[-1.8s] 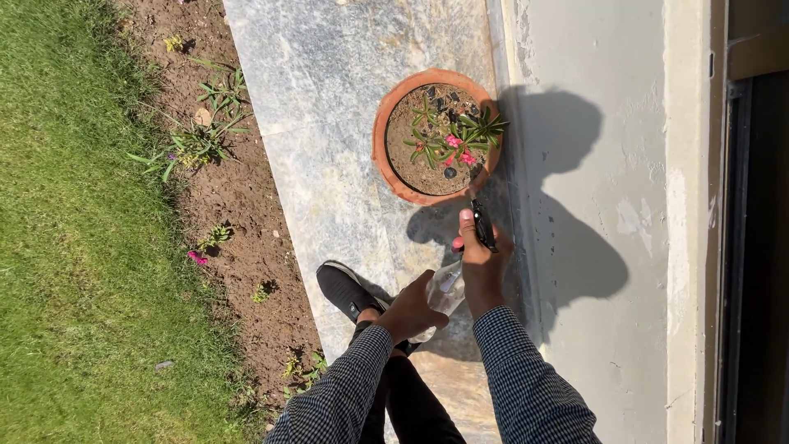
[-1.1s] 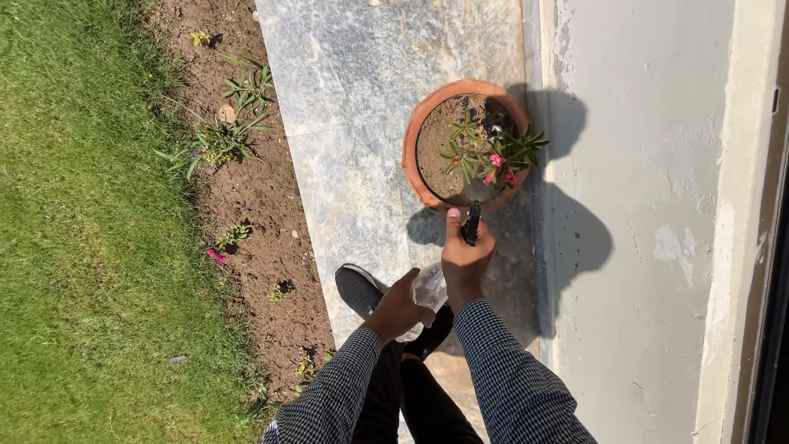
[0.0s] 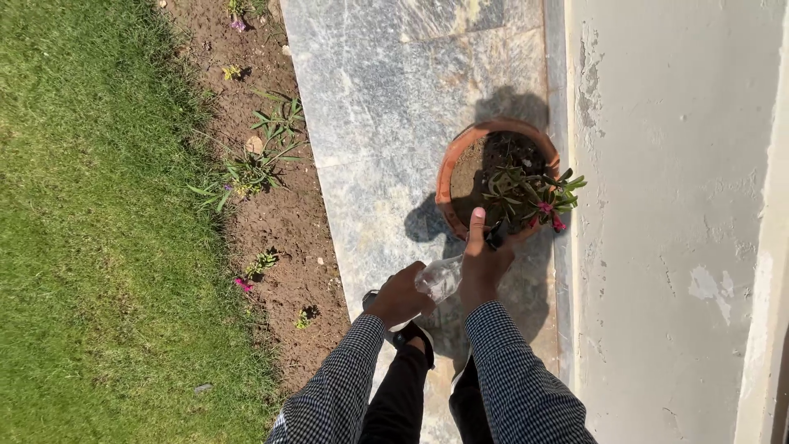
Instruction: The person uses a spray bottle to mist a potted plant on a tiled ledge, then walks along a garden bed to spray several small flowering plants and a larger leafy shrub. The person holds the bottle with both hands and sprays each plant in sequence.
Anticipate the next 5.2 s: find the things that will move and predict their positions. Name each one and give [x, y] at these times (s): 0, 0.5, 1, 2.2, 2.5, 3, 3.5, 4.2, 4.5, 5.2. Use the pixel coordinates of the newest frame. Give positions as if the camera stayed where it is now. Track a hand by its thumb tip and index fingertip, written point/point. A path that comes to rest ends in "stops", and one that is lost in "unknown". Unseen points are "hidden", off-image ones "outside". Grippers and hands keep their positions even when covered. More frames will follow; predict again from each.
clear spray bottle with black nozzle: [446, 275] [470, 295] [526, 295] [581, 294] [562, 309] [505, 349] outside outside hidden outside
left hand: [429, 314]/[429, 284] [451, 325]/[446, 292] [514, 332]/[502, 296] [595, 329]/[569, 296] [570, 344]/[548, 301] [492, 375]/[489, 334] outside/[366, 429] outside outside outside
right hand: [485, 206]/[479, 231] [516, 243]/[516, 263] [546, 232]/[555, 245] [579, 240]/[576, 252] [566, 253]/[566, 271] [504, 340]/[501, 310] outside unknown

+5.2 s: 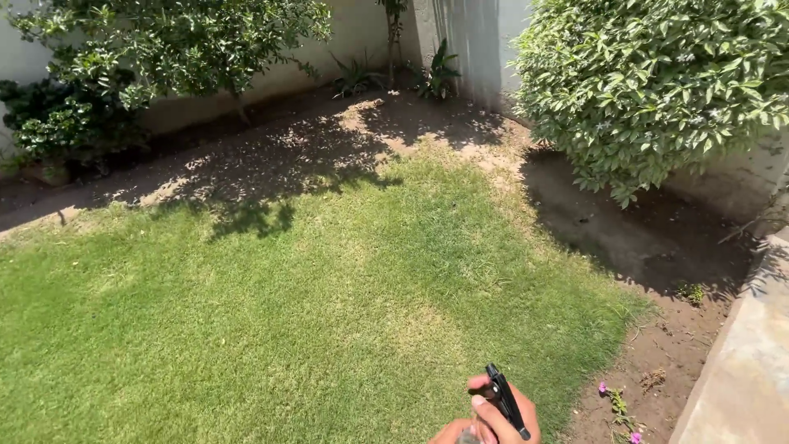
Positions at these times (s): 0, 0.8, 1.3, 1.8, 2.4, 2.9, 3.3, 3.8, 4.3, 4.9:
clear spray bottle with black nozzle: [487, 417] [482, 279] [503, 250] [505, 257] [586, 336] [578, 386] [561, 392] [568, 406] [575, 415] [572, 426]
left hand: [458, 418]/[468, 415] [466, 296]/[471, 292] [486, 269]/[506, 257] [484, 264]/[508, 267] [559, 334]/[583, 345] [558, 380]/[575, 387] [543, 387]/[557, 392] [555, 401]/[564, 406] [563, 411]/[573, 414] [561, 414]/[573, 420]
right hand: [480, 406]/[471, 388] [488, 245]/[490, 240] [532, 227]/[538, 230] [540, 256]/[550, 262] [631, 352]/[631, 355] [617, 409]/[606, 404] [595, 412]/[583, 407] [603, 432]/[593, 423] [613, 442]/[602, 431] outside

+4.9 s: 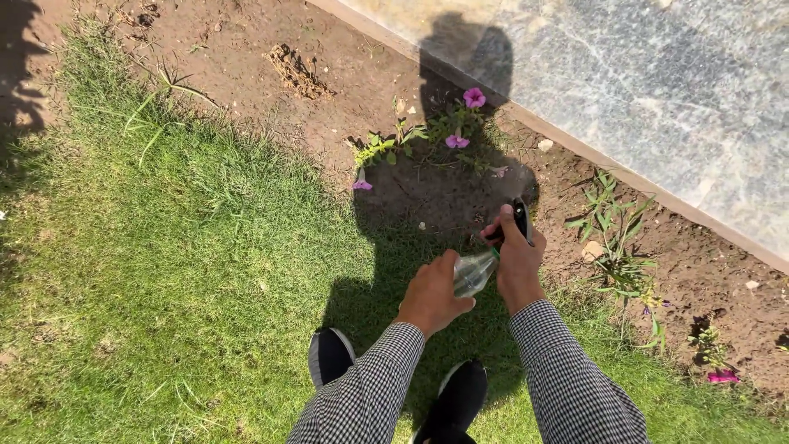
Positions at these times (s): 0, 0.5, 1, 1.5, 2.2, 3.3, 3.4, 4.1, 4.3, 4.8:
clear spray bottle with black nozzle: [475, 271] [477, 275] [434, 286] [394, 290] [380, 298] [465, 279] [467, 281] [493, 285] [470, 271] [332, 230]
left hand: [468, 303]/[452, 258] [477, 306]/[458, 264] [445, 314]/[423, 277] [413, 310]/[392, 281] [398, 323]/[379, 289] [469, 314]/[453, 273] [474, 314]/[459, 275] [500, 324]/[474, 278] [482, 309]/[457, 266] [359, 246]/[339, 224]
right hand: [512, 206]/[496, 224] [500, 204]/[485, 217] [432, 210]/[426, 234] [385, 216]/[385, 240] [371, 221]/[367, 244] [499, 198]/[482, 223] [501, 199]/[486, 224] [517, 194]/[513, 217] [477, 184]/[466, 213] [309, 141]/[314, 170]

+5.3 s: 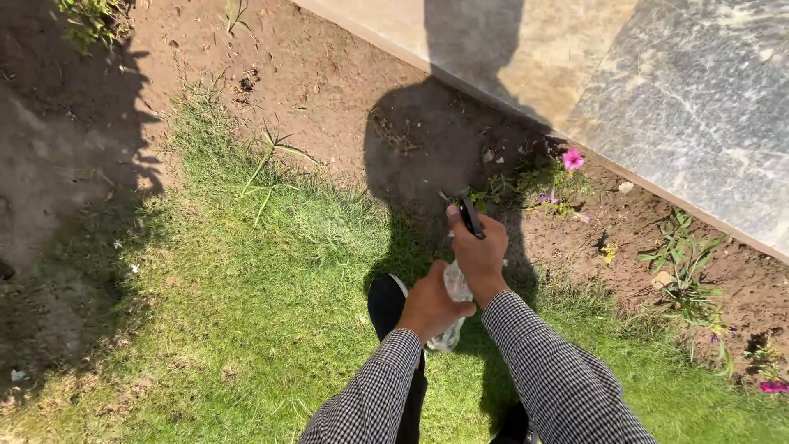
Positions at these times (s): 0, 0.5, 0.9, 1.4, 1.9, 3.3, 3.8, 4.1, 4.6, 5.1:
clear spray bottle with black nozzle: [456, 284] [522, 304] [551, 340] [584, 358] [613, 385] [668, 396] [675, 422] [693, 428] [696, 435] [679, 414]
left hand: [476, 306]/[446, 271] [529, 336]/[501, 291] [555, 372]/[532, 330] [578, 388]/[560, 341] [621, 418]/[592, 367] [672, 431]/[650, 386] outside/[653, 409] outside/[667, 412] outside/[674, 418] [669, 434]/[666, 391]
right hand: [458, 209]/[455, 236] [549, 237]/[539, 256] [572, 273]/[562, 296] [616, 301]/[600, 314] [637, 324]/[625, 350] [700, 346]/[697, 370] [703, 371]/[698, 388] [725, 374]/[720, 394] [741, 388]/[729, 409] [748, 398]/[728, 394]

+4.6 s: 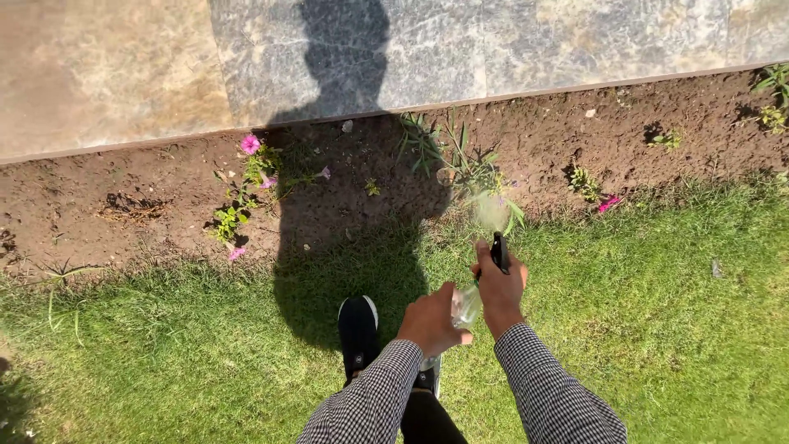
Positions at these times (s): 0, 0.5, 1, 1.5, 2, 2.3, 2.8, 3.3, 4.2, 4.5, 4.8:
clear spray bottle with black nozzle: [465, 305] [460, 292] [464, 272] [479, 301] [483, 304] [468, 290] [434, 281] [489, 299] [611, 292] [604, 297] [605, 295]
left hand: [465, 338]/[453, 299] [457, 315]/[448, 278] [458, 295]/[451, 254] [477, 323]/[462, 287] [484, 335]/[466, 299] [475, 321]/[457, 287] [445, 309]/[426, 276] [490, 328]/[475, 290] [614, 319]/[601, 285] [612, 325]/[597, 291] [610, 324]/[595, 292]
right hand: [481, 241]/[484, 264] [509, 242]/[498, 249] [506, 223]/[495, 243] [504, 243]/[501, 261] [501, 247]/[497, 269] [479, 229]/[477, 251] [433, 218]/[431, 234] [519, 242]/[512, 257] [631, 238]/[623, 263] [618, 238]/[613, 262] [620, 233]/[613, 258]

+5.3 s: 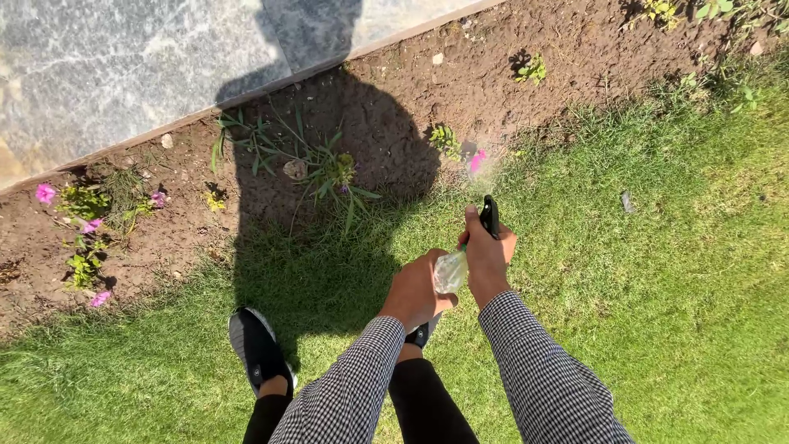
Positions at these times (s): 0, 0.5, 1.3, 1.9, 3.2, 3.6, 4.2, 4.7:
clear spray bottle with black nozzle: [451, 270] [455, 291] [388, 320] [453, 278] [496, 168] [507, 165] [506, 166] [524, 160]
left hand: [453, 300]/[445, 261] [461, 320]/[451, 279] [386, 351]/[384, 303] [436, 326]/[421, 268] [493, 202]/[473, 164] [502, 205]/[482, 164] [499, 209]/[480, 167] [514, 198]/[495, 162]
right hand: [468, 206]/[464, 233] [451, 228]/[457, 249] [375, 280]/[398, 260] [526, 203]/[498, 223] [524, 108]/[523, 124] [533, 102]/[531, 118] [535, 94]/[531, 116] [555, 92]/[554, 107]

